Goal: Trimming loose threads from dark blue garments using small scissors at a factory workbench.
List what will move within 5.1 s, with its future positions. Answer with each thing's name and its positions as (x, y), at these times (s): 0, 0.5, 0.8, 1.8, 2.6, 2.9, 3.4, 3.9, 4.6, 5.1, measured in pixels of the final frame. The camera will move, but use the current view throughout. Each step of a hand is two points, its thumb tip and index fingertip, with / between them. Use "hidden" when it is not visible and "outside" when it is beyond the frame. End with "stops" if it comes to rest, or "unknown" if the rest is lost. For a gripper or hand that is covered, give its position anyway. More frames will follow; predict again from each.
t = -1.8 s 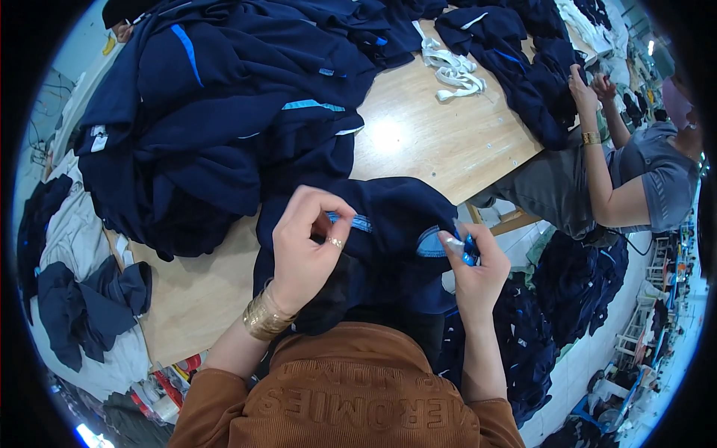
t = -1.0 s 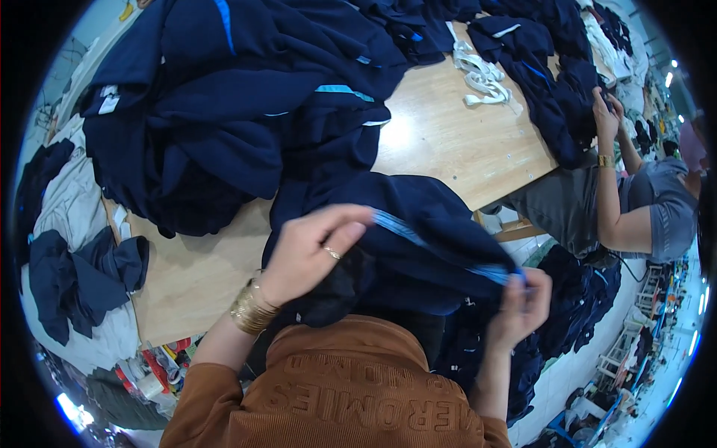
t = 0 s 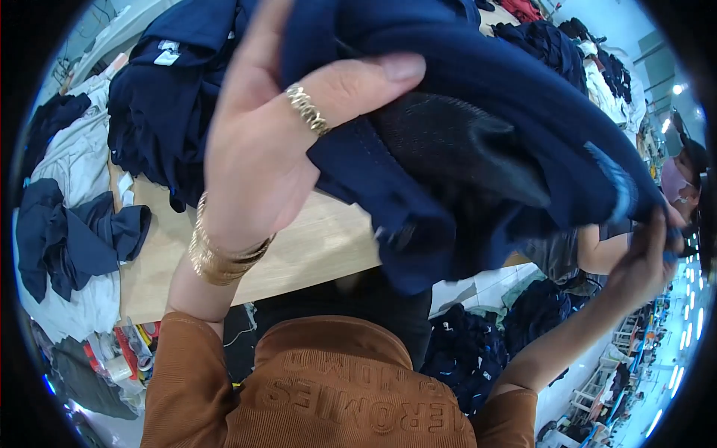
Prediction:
navy pants with blue trim: (459, 146) (389, 214) (390, 216) (394, 202) (399, 197) stops
blue thread snips: (670, 253) (492, 268) (479, 155) (450, 143) (450, 143) (450, 143) (450, 143) (472, 142) (460, 248) (462, 229)
left hand: (371, 117)/(353, 15) (312, 261)/(301, 235) (329, 258)/(322, 219) (420, 231)/(429, 224) (430, 221)/(427, 218) (434, 222)/(432, 216) (431, 224)/(428, 223) (431, 226)/(429, 225) (429, 230)/(430, 221) (428, 231)/(435, 215)
right hand: (644, 210)/(646, 206) (488, 268)/(489, 258) (475, 170)/(482, 150) (438, 236)/(437, 232) (436, 231)/(436, 227) (439, 232)/(436, 228) (471, 194)/(473, 189) (479, 146)/(478, 145) (441, 243)/(445, 244) (442, 234)/(439, 231)

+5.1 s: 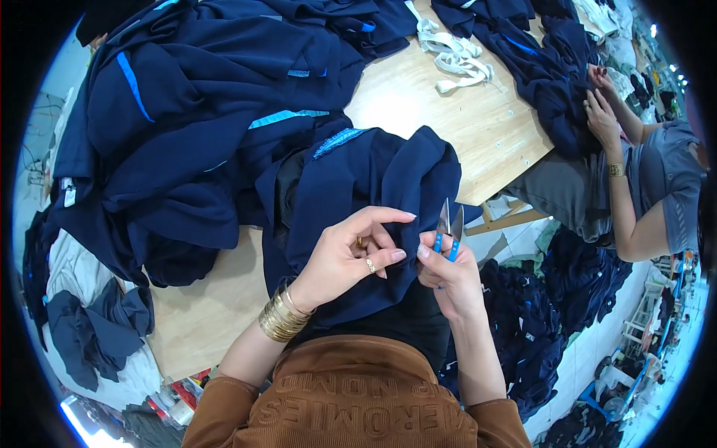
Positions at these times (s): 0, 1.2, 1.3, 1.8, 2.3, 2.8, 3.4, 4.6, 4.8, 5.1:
navy pants with blue trim: (358, 207) (361, 213) (362, 213) (365, 212) (366, 212) (365, 212) (357, 209) (378, 255) (406, 312) (504, 366)
blue thread snips: (448, 232) (449, 268) (448, 268) (449, 262) (452, 262) (447, 262) (429, 111) (404, 113) stops
left hand: (399, 252)/(406, 226) (413, 243)/(412, 242) (415, 244)/(414, 243) (415, 247)/(417, 246) (413, 246)/(415, 240) (412, 245)/(418, 246) (404, 282)/(416, 254) (374, 335)/(392, 300) (395, 377)/(426, 323) (475, 301)/(530, 256)
right hand: (421, 247)/(418, 242) (435, 273)/(452, 268) (433, 272)/(452, 265) (432, 265)/(452, 255) (438, 264)/(456, 256) (434, 263)/(451, 255) (424, 118)/(433, 104) (398, 269)/(397, 268) (475, 266)/(454, 256) (587, 314)/(567, 289)

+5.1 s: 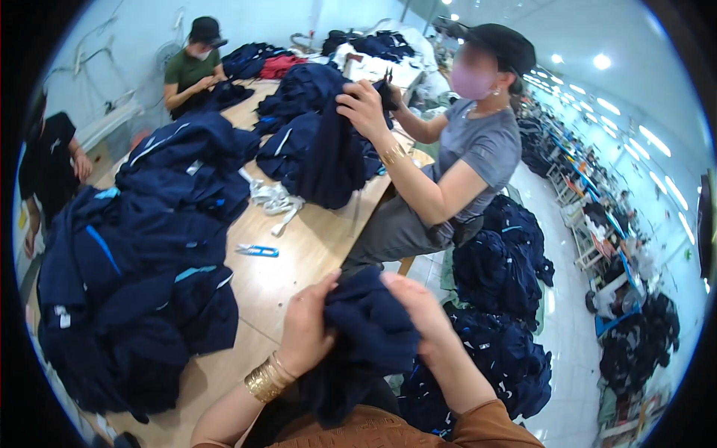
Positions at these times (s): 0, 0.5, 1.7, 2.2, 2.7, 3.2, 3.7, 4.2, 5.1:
navy pants with blue trim: (361, 334) (379, 332) (390, 340) (434, 304) (369, 331) (400, 333) (392, 352) (389, 313) (437, 318)
left hand: (336, 322)/(334, 274) (450, 359)/(440, 353) (350, 313)/(363, 315) (336, 337)/(331, 326) (425, 323)/(404, 341) (422, 355)/(391, 359) (359, 302)/(374, 314) (346, 294)/(365, 294) (426, 353)/(423, 308)
right hand: (393, 274)/(370, 274) (388, 331)/(374, 325) (412, 341)/(405, 324) (518, 284)/(503, 278) (381, 341)/(376, 337) (399, 318)/(399, 301) (397, 349)/(392, 328) (435, 327)/(439, 293) (464, 288)/(464, 281)

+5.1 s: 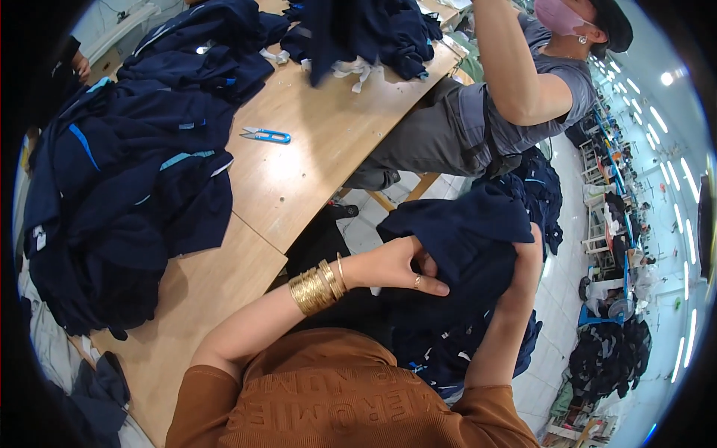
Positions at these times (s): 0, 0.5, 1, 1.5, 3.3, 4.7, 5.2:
navy pants with blue trim: (465, 252) (452, 256) (387, 243) (291, 252) hidden hidden hidden
blue thread snips: (267, 136) (267, 136) (267, 136) (267, 136) (267, 136) (269, 160) (325, 177)
navy pants with white trim: (43, 196) (43, 196) (43, 196) (43, 196) (43, 196) (43, 196) (31, 185)
left hand: (445, 292)/(448, 235) (372, 262)/(363, 261) (282, 213)/(256, 233) (241, 204)/(249, 219) (279, 241)/(281, 214) (116, 251)/(109, 232) unknown
right hand: (506, 226)/(507, 217) (561, 230)/(553, 220) (518, 216)/(511, 209) (334, 308)/(347, 267) (402, 262)/(404, 264) (281, 160)/(281, 152) (323, 148)/(318, 155)

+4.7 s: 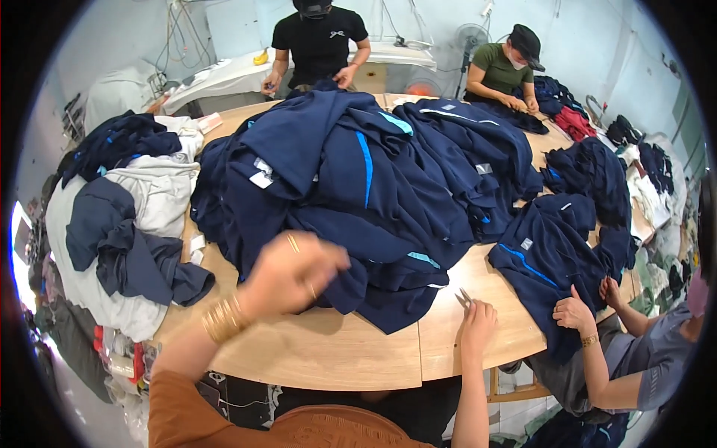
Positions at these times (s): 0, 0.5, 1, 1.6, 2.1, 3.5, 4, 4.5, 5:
blue thread snips: (465, 300) (491, 349) (560, 334) (567, 340) (525, 346) (497, 365) (474, 381) (487, 387) (488, 404)
navy pants with white trim: (289, 140) (294, 133) (378, 275) (391, 323) (397, 338) (373, 338) (374, 338) (386, 353) (397, 351)
left hand: (331, 274)/(341, 260) (280, 78)/(299, 79) (451, 214)/(450, 185) (357, 269)/(371, 253) (380, 360)/(380, 331) (311, 325)/(323, 294) (284, 316)/(280, 299) (297, 336)/(296, 330) (435, 391)/(442, 387)
right hand: (471, 306)/(476, 300) (506, 326)/(499, 328) (536, 327)/(538, 323) (554, 342)/(556, 334) (521, 358)/(530, 338) (487, 362)/(494, 360) (474, 384)/(478, 375) (474, 384)/(473, 386) (472, 399)/(472, 400)

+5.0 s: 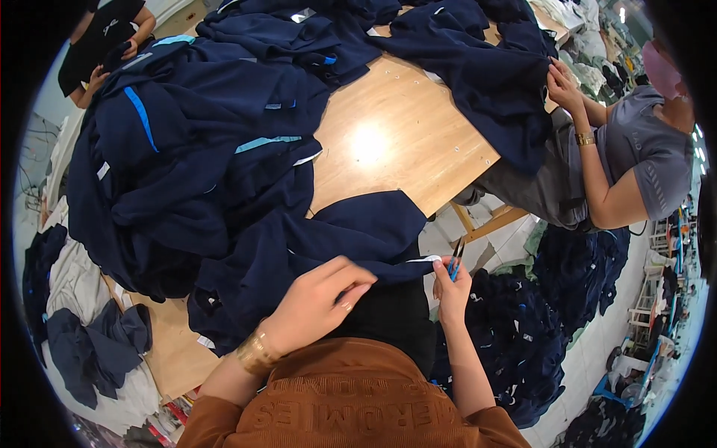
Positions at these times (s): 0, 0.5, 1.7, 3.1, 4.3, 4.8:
blue thread snips: (456, 261) (416, 286) (386, 221) (449, 185) (388, 259) (395, 257)
navy pants with white trim: (308, 258) (327, 270) (289, 261) (299, 262) (289, 266) (291, 263)
left hand: (364, 287)/(370, 279) (375, 226)/(361, 228) (273, 243)/(268, 218) (303, 230)/(302, 219) (274, 243)/(305, 254) (286, 248)/(308, 250)
right hand: (436, 261)/(437, 261) (401, 290)/(407, 281) (378, 222)/(380, 212) (418, 186)/(419, 189) (368, 255)/(366, 250) (374, 255)/(373, 249)

